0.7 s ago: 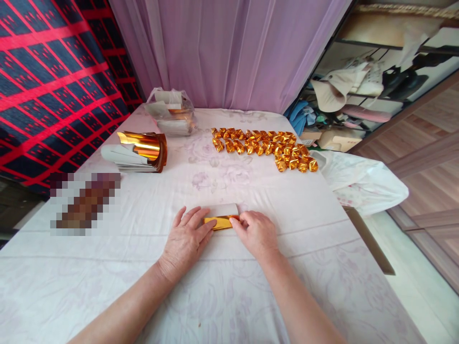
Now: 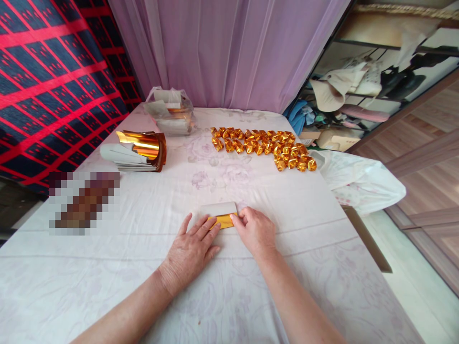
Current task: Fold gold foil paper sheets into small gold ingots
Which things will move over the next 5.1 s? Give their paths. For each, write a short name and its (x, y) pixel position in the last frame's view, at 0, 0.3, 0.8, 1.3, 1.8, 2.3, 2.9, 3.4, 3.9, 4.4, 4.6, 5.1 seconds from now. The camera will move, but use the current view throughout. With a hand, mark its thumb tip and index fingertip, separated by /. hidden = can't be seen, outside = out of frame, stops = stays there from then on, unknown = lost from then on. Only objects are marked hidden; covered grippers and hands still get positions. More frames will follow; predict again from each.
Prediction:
gold foil paper sheet with white back: (219, 216) (219, 216) (220, 216) (219, 216) (219, 216) (218, 217) (216, 217) (217, 217) (223, 214) (227, 210) stops
left hand: (219, 243)/(221, 226) (218, 244)/(222, 228) (218, 243)/(223, 227) (218, 244)/(223, 229) (218, 243)/(223, 229) (218, 243)/(223, 228) (204, 247)/(209, 233) (204, 247)/(209, 232) (212, 244)/(214, 227) (220, 242)/(216, 225) (218, 244)/(215, 228) (228, 246)/(230, 222)
right hand: (234, 214)/(241, 220) (235, 214)/(241, 221) (230, 223)/(238, 221) (230, 222)/(238, 220) (240, 219)/(244, 221) (229, 219)/(226, 220) (230, 219)/(227, 220) (213, 241)/(208, 224) (230, 243)/(231, 219) (221, 247)/(222, 217) (233, 241)/(234, 215) (238, 239)/(238, 213)

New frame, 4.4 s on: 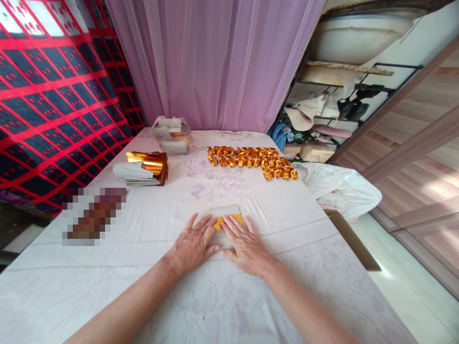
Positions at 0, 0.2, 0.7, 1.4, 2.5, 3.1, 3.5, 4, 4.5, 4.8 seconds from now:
left hand: (219, 246)/(215, 231) (218, 247)/(214, 234) (227, 249)/(227, 227) (214, 248)/(218, 231) (214, 246)/(218, 227) (213, 238)/(219, 232) (219, 232)/(219, 230) (218, 229)/(218, 228) (211, 227)/(214, 227) (210, 229)/(218, 225)
right hand: (220, 250)/(220, 223) (232, 245)/(231, 221) (236, 243)/(235, 220) (237, 242)/(235, 220) (225, 229)/(219, 225) (223, 232)/(219, 227) (224, 234)/(220, 226) (222, 230)/(222, 233) (226, 226)/(225, 232) (227, 224)/(226, 231)

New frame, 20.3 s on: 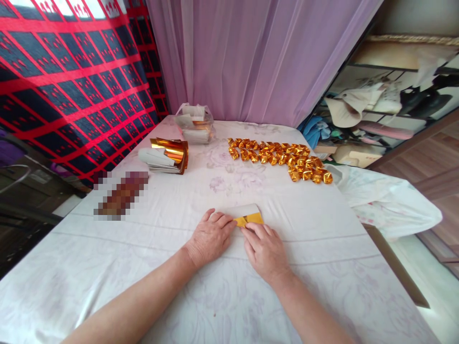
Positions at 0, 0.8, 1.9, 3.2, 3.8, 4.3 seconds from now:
left hand: (229, 234)/(238, 223) (226, 231)/(232, 222) (238, 233)/(240, 227) (230, 221)/(232, 222) (231, 239)/(236, 230) (231, 243)/(238, 232)
right hand: (248, 237)/(240, 229) (249, 236)/(240, 231) (258, 230)/(251, 222) (252, 232)/(246, 230) (247, 239)/(243, 239) (250, 235)/(249, 239)

